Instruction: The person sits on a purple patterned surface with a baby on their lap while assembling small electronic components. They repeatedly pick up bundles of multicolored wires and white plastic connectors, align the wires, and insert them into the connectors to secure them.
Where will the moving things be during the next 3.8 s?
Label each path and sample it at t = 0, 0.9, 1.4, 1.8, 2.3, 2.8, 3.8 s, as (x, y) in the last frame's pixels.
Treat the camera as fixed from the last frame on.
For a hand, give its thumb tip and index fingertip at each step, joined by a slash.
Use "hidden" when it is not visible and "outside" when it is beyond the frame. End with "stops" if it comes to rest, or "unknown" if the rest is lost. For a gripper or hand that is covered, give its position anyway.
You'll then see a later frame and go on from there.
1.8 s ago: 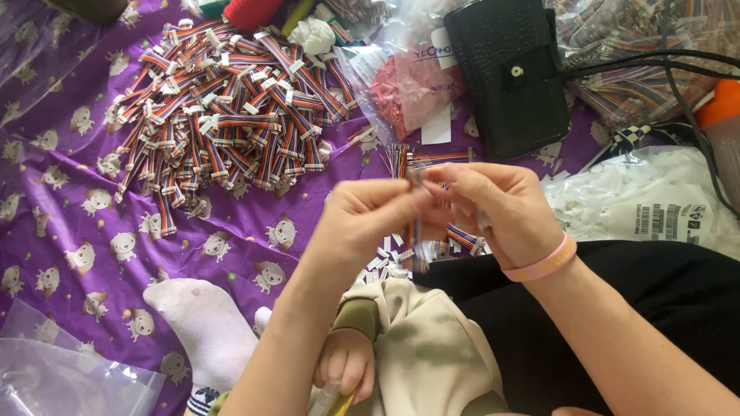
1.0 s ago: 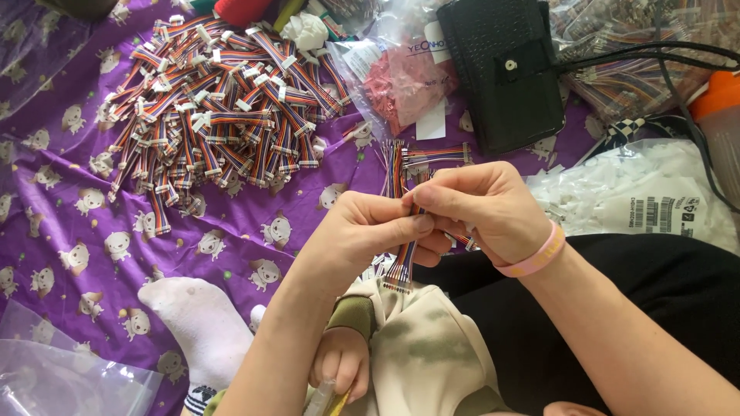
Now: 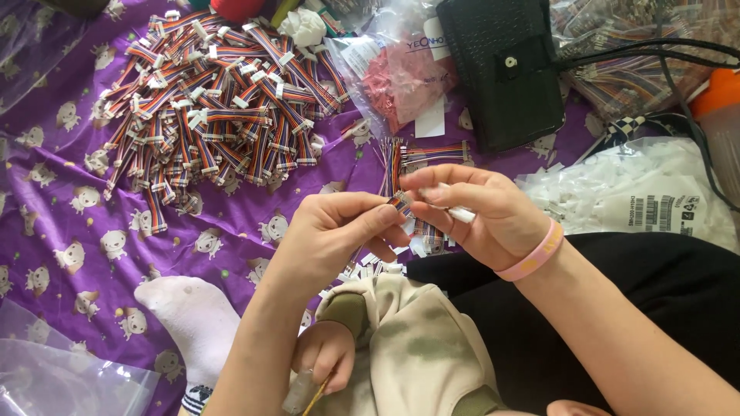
multicolored wire bundle: (393, 208) (401, 229) (387, 222) stops
small white plastic connector: hidden (417, 224) (408, 222) (406, 223) (404, 225) (405, 226) (401, 221)
left hand: (393, 209)/(407, 211) (396, 234)/(408, 238) (385, 240)/(395, 248) (384, 241)/(393, 249) (385, 241)/(392, 248) (388, 246)/(394, 255) (395, 238)/(403, 249)
right hand: (436, 192)/(417, 178) (421, 223)/(402, 212) (426, 231)/(408, 207) (423, 232)/(406, 208) (422, 230)/(406, 208) (419, 229)/(409, 213) (407, 230)/(403, 217)

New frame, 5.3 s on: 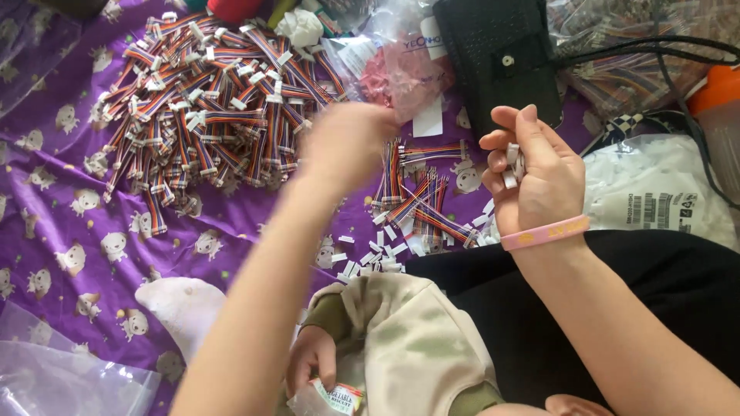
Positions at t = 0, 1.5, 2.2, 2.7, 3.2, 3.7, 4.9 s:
multicolored wire bundle: (435, 154) (351, 186) (374, 240) (371, 243) (375, 190) (378, 216) (376, 222)
small white plastic connector: hidden hidden hidden hidden (412, 177) (394, 212) (389, 220)
handful of white plastic connectors: (512, 165) hidden hidden hidden (438, 204) hidden hidden
left hand: (379, 133)/(394, 118) (340, 156)/(362, 144) (403, 206)/(415, 215) (399, 209)/(411, 213) (382, 201)/(397, 204) (376, 233)/(386, 239) (368, 237)/(379, 247)
right hand: (531, 104)/(500, 111) (373, 233)/(377, 247) (399, 189)/(385, 186) (391, 186)/(380, 190) (413, 185)/(397, 156) (408, 214)/(393, 193) (404, 225)/(389, 201)

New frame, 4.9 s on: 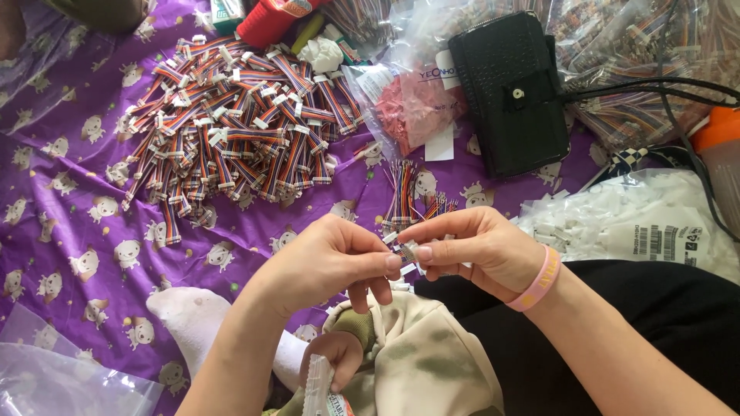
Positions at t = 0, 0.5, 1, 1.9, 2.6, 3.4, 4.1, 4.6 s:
left hand: (389, 267)/(399, 277) (391, 274)/(397, 285) (392, 262)/(397, 280) (395, 244)/(403, 255) (390, 256)/(399, 269) (393, 249)/(386, 275) (435, 235)/(449, 233) (438, 228)/(442, 216)
right hand: (424, 257)/(409, 231) (420, 256)/(409, 235) (416, 253)/(411, 234) (415, 246)/(410, 228) (416, 249)/(411, 230) (408, 248)/(404, 232) (498, 156)/(485, 155) (483, 201)/(473, 197)

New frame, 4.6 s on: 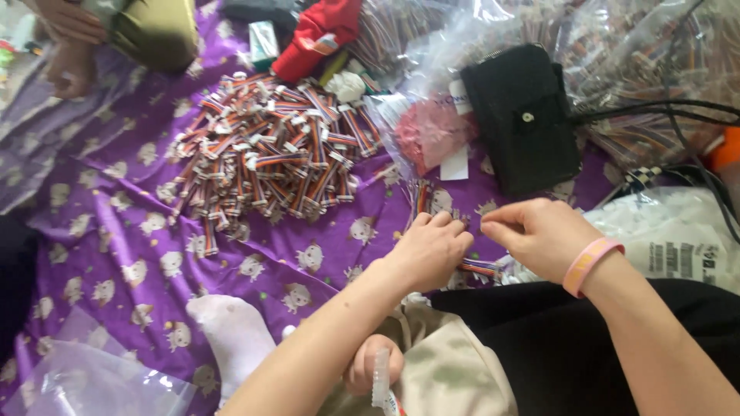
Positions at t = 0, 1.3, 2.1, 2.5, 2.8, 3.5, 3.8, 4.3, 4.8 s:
multicolored wire bundle: (478, 267) (469, 221) (420, 205) (418, 230) (436, 273) (429, 282) (416, 245) (428, 253) (378, 271)
left hand: (453, 257)/(456, 246) (439, 229)/(441, 230) (437, 207)/(455, 197) (401, 200)/(420, 191) (456, 239)/(460, 252) (454, 245)/(460, 258) (437, 227)/(444, 232) (434, 256)/(444, 259) (379, 251)/(395, 257)
right hand: (493, 231)/(484, 227) (513, 222)/(516, 236) (450, 240)/(444, 243) (454, 257)/(443, 258) (453, 211)/(449, 229) (442, 228)/(437, 229) (471, 205)/(449, 195) (445, 231)/(435, 232) (413, 262)/(412, 251)

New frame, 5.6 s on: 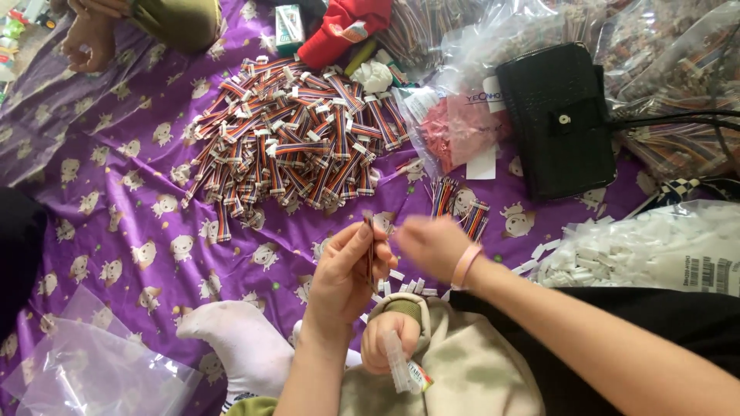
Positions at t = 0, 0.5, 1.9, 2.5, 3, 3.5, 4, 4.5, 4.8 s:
multicolored wire bundle: (370, 248) (418, 260) (415, 262) (415, 267) (410, 274) (404, 277) (417, 269) (425, 261) (426, 259)
small white plastic connector: hidden hidden (465, 231) (447, 244) (447, 248) (445, 258) (442, 260) (439, 260) (435, 259)
handful of white plastic connectors: hidden (495, 246) (486, 258) (494, 271) (507, 271) (505, 278) (503, 278) (487, 264) (478, 257)
left hand: (362, 229)/(379, 234) (438, 244)/(450, 247) (435, 245)/(442, 246) (439, 258)/(447, 258) (436, 272)/(444, 274) (429, 275)/(434, 280) (426, 276)/(431, 281) (423, 273)/(426, 282) (423, 269)/(428, 289)
right hand: (399, 237)/(415, 245) (480, 197)/(455, 215) (474, 229)/(444, 217) (460, 241)/(440, 232) (462, 256)/(446, 233) (459, 263)/(444, 241) (456, 265)/(440, 245) (451, 265)/(444, 250) (442, 266)/(439, 254)

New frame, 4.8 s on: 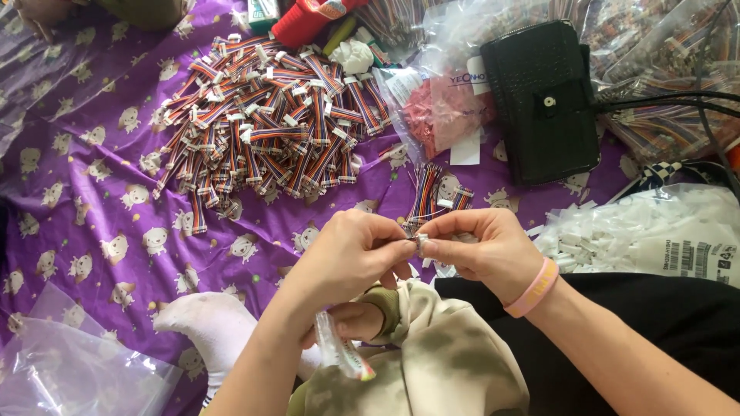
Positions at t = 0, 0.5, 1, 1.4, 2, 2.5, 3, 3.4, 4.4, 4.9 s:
multicolored wire bundle: (410, 243) (400, 248) (412, 236) (412, 236) (411, 225) (351, 127) hidden hidden hidden hidden
multicolored wire bundle: hidden hidden hidden hidden (430, 193) (430, 193) hidden hidden (473, 195) (440, 181)
handful of white plastic connectors: (465, 239) (464, 237) (464, 235) (464, 233) (500, 221) (533, 210) (564, 178) hidden hidden hidden
left hand: (407, 253)/(411, 272) (403, 230)/(413, 249) (411, 250)/(424, 263) (410, 249)/(409, 272) (404, 240)/(405, 239) (364, 147)/(344, 113) (456, 197)/(444, 186) (477, 203)/(470, 201) (464, 201)/(471, 215) (400, 160)/(407, 133)
right hand: (428, 250)/(425, 238) (436, 240)/(429, 225) (434, 242)/(429, 228) (429, 245)/(426, 233) (430, 238)/(425, 224) (499, 165)/(491, 158) (541, 121)/(520, 142) (524, 129)/(511, 149) (485, 188)/(480, 193) (473, 201)/(466, 209)

